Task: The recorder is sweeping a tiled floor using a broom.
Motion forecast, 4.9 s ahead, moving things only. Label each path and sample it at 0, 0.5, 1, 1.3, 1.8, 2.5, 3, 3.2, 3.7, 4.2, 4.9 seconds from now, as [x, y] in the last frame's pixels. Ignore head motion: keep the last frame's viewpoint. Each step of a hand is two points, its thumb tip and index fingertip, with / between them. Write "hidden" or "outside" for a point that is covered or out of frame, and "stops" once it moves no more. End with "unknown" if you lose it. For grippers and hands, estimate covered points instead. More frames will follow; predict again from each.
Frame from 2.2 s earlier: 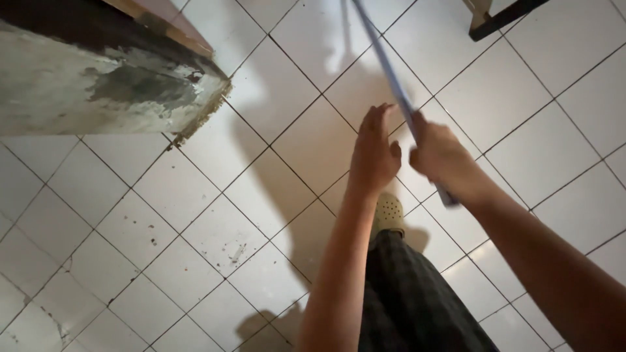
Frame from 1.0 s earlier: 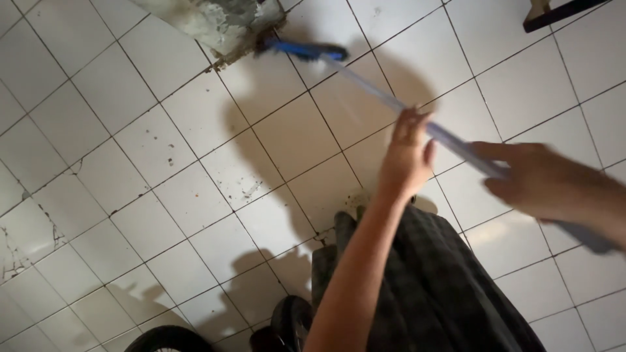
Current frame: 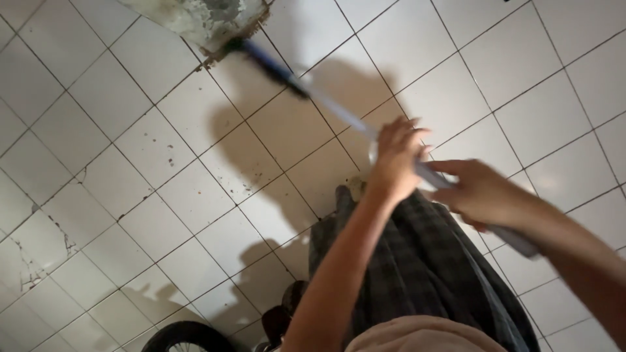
blue broom with black bristles: [342, 114] [399, 125] [254, 132] [396, 62] outside [382, 18] [405, 8] [404, 13] [416, 10] outside [398, 5]
left hand: [430, 147]/[426, 134] [451, 178]/[440, 178] [320, 166]/[312, 163] [440, 123]/[432, 116] [397, 62]/[409, 55] [343, 67]/[344, 69] [353, 69]/[351, 72] [352, 69]/[351, 73] [372, 54]/[369, 55] [397, 25]/[396, 28] [343, 63]/[349, 52]
right hand: [429, 197]/[425, 171] [428, 201]/[427, 196] [318, 188]/[312, 173] [439, 119]/[438, 124] [396, 74]/[407, 55] [322, 91]/[312, 96] [332, 96]/[325, 100] [331, 100]/[326, 103] [348, 62]/[342, 64] [371, 36]/[360, 45] [318, 76]/[306, 87]

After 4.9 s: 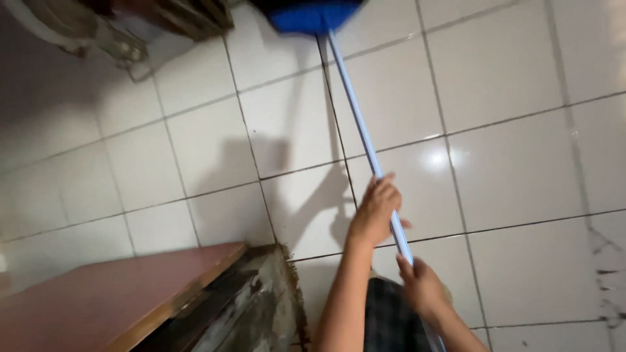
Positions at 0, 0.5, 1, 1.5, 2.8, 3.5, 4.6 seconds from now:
blue broom with black bristles: [359, 119] [400, 138] [318, 157] outside outside hidden outside
left hand: [404, 223]/[394, 209] [558, 280]/[513, 274] [426, 242]/[395, 231] outside outside unknown
right hand: [401, 257]/[406, 276] outside [413, 283]/[409, 296] unknown

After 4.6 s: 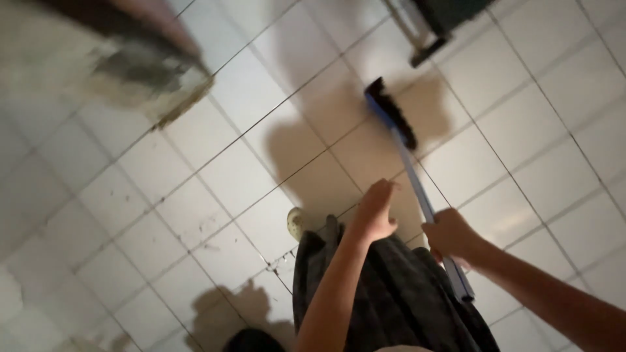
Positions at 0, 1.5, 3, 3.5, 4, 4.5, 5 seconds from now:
blue broom with black bristles: [413, 176] [34, 173] [217, 295] [98, 256] [290, 265] [133, 226] [257, 267]
left hand: [393, 216]/[395, 184] [96, 173]/[64, 167] [239, 257]/[226, 280] [185, 245]/[164, 266] [250, 241]/[237, 267] [227, 241]/[199, 256] [241, 248]/[213, 264]
right hand: [422, 225]/[427, 235] [73, 168]/[82, 172] [203, 258]/[202, 255] [111, 210]/[112, 208] [265, 217]/[267, 214] [140, 187]/[143, 183] [241, 210]/[242, 213]

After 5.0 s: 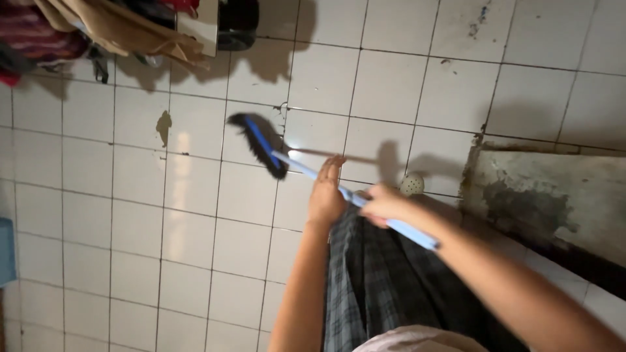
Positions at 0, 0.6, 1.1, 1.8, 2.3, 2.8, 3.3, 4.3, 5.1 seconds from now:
blue broom with black bristles: [308, 172] [446, 88] [370, 175] [514, 116] [414, 108] outside outside outside outside
left hand: [335, 193]/[344, 159] [348, 185]/[360, 153] [359, 154]/[379, 122] [398, 146]/[424, 115] [410, 104]/[436, 71] [488, 23]/outside [444, 4]/outside outside outside
right hand: [362, 212]/[359, 205] [458, 134]/[463, 137] [411, 214]/[408, 200] [541, 193]/[543, 175] [444, 148]/[445, 148] outside [532, 5]/[518, 11] outside outside

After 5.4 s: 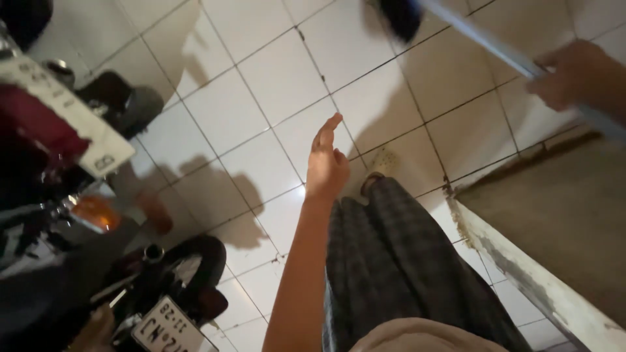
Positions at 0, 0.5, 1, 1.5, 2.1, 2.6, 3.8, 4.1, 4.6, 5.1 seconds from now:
blue broom with black bristles: [484, 39] [413, 125] outside [574, 39] [434, 194] outside outside outside outside outside
left hand: [332, 157]/[337, 117] [411, 70]/[434, 14] [441, 21]/outside [521, 117]/[565, 123] [403, 206]/[407, 205] outside outside outside outside outside
right hand: [529, 89]/[540, 76] [499, 186]/[492, 172] [564, 77]/[565, 71] [504, 132]/[480, 134] [395, 197]/[385, 196] outside outside outside outside outside

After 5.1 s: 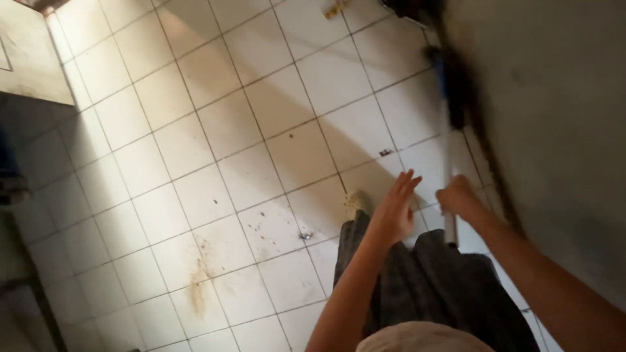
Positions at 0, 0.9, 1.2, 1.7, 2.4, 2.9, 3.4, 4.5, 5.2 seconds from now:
blue broom with black bristles: [446, 147] [364, 69] [303, 49] [282, 12] outside [150, 4] [314, 167] [203, 102] [334, 177]
left hand: [405, 209]/[420, 177] [324, 136]/[325, 99] [313, 119]/[310, 82] [307, 41]/[289, 9] [243, 14]/outside outside [300, 113]/[309, 117] [228, 55]/[227, 65] [343, 140]/[327, 142]
right hand: [441, 195]/[452, 189] [360, 113]/[372, 105] [343, 81]/[341, 80] [304, 32]/[310, 39] [257, 6]/[262, 9] outside [305, 80]/[305, 67] [245, 61]/[255, 50] [340, 114]/[345, 111]

